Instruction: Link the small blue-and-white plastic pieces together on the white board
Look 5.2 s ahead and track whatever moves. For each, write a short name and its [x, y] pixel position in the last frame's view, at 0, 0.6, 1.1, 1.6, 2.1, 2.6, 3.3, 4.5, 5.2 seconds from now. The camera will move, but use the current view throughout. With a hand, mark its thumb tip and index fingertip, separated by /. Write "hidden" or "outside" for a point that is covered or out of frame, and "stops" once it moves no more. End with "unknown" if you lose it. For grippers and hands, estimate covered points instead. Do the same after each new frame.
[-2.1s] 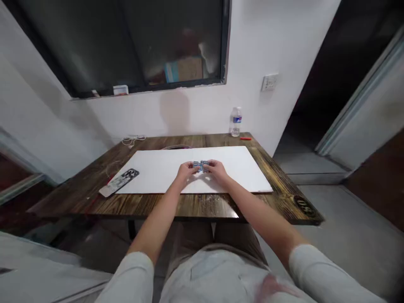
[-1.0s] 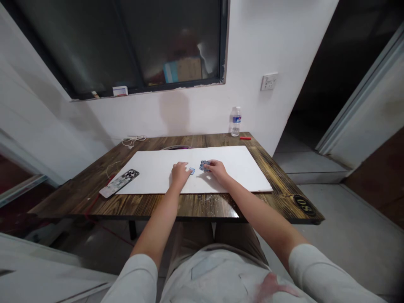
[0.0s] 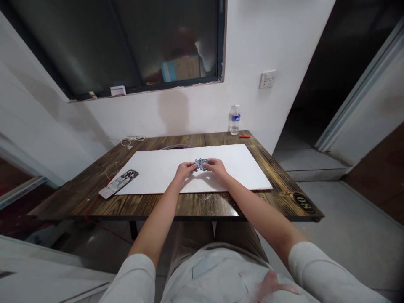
small blue-and-white piece: hidden hidden hidden hidden hidden [191, 168] hidden [171, 170] [171, 170]
left hand: [199, 164]/[198, 166] [200, 166]/[198, 167] [195, 163]/[193, 167] [199, 165]/[199, 169] [201, 168]/[196, 171] [192, 169]/[188, 173] [179, 170]/[183, 167] [199, 162]/[195, 164] [202, 167]/[198, 168]

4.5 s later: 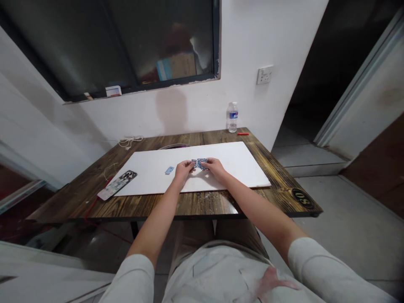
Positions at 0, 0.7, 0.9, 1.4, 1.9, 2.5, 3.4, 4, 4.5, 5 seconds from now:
left hand: [197, 161]/[193, 163] [200, 166]/[196, 167] [199, 163]/[195, 166] [198, 162]/[197, 162] [199, 164]/[195, 165] [198, 165]/[196, 160] [197, 162]/[191, 160] [200, 165]/[198, 164] [198, 162]/[194, 164] [191, 162]/[188, 156]

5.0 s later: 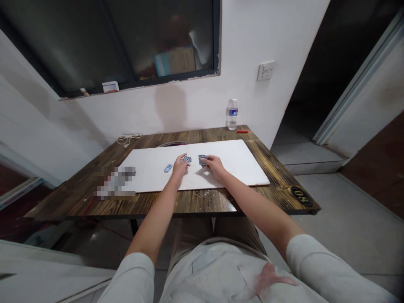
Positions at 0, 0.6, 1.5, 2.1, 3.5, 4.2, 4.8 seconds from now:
left hand: [190, 160]/[186, 154] [185, 166]/[188, 163] [199, 162]/[197, 164] stops

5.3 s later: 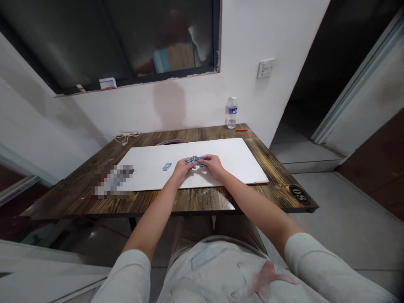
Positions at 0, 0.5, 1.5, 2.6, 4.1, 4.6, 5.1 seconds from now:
bunch of small blue-and-white pieces: [199, 160] [199, 159] [206, 154] [208, 154] [205, 153] stops
small blue-and-white piece: hidden hidden [187, 155] [199, 165] stops
left hand: [199, 162]/[195, 161] [199, 162]/[197, 162] [192, 152]/[190, 152] [211, 152]/[207, 155] [207, 153]/[203, 154] stops
right hand: [197, 161]/[199, 160] [197, 161]/[199, 160] [203, 152]/[205, 152] stops

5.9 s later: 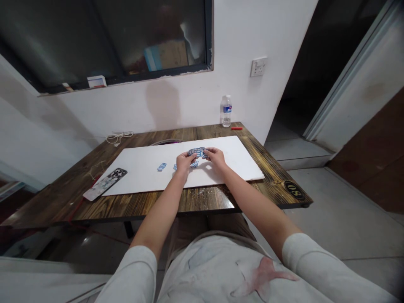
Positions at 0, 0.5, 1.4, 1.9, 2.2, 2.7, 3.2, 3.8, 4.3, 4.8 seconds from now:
bunch of small blue-and-white pieces: [201, 152] [201, 152] [201, 153] [201, 152] [200, 155] [201, 155] [206, 151] [215, 145] [224, 142] [212, 145]
small blue-and-white piece: hidden hidden hidden hidden hidden hidden [195, 156] [202, 155] [212, 154] [212, 161]
left hand: [199, 153]/[195, 153] [198, 154]/[194, 153] [199, 155]/[196, 154] [197, 152]/[195, 153] [203, 157]/[199, 155] [203, 157]/[197, 154] [198, 152]/[197, 152] [208, 150]/[204, 150] [217, 156]/[214, 152] [207, 145]/[207, 146]
right hand: [202, 149]/[204, 150] [202, 149]/[204, 150] [202, 151]/[204, 150] [202, 151]/[203, 150] [200, 153]/[201, 152] [198, 153]/[201, 154] [203, 147]/[206, 149] [212, 140]/[215, 144] [223, 137]/[225, 140] [210, 143]/[211, 145]

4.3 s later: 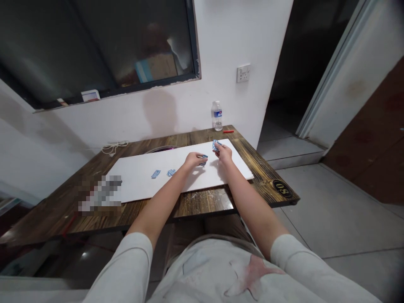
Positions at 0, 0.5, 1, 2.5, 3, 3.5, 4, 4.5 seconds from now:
bunch of small blue-and-white pieces: [215, 146] [203, 151] [194, 157] [194, 158] [196, 159] [196, 160] [200, 157] [208, 155]
left hand: [209, 161]/[206, 157] [199, 151]/[199, 152] [198, 158]/[195, 161] [196, 158]/[195, 161] [197, 160]/[195, 166] [199, 163]/[198, 165] [198, 163]/[199, 164] [201, 171]/[203, 167]
right hand: [214, 142]/[216, 145] [201, 148]/[203, 150] [195, 156]/[199, 157] [194, 156]/[196, 156] [194, 159]/[196, 159] [193, 160]/[198, 161] [195, 154]/[199, 156] [205, 152]/[207, 154]

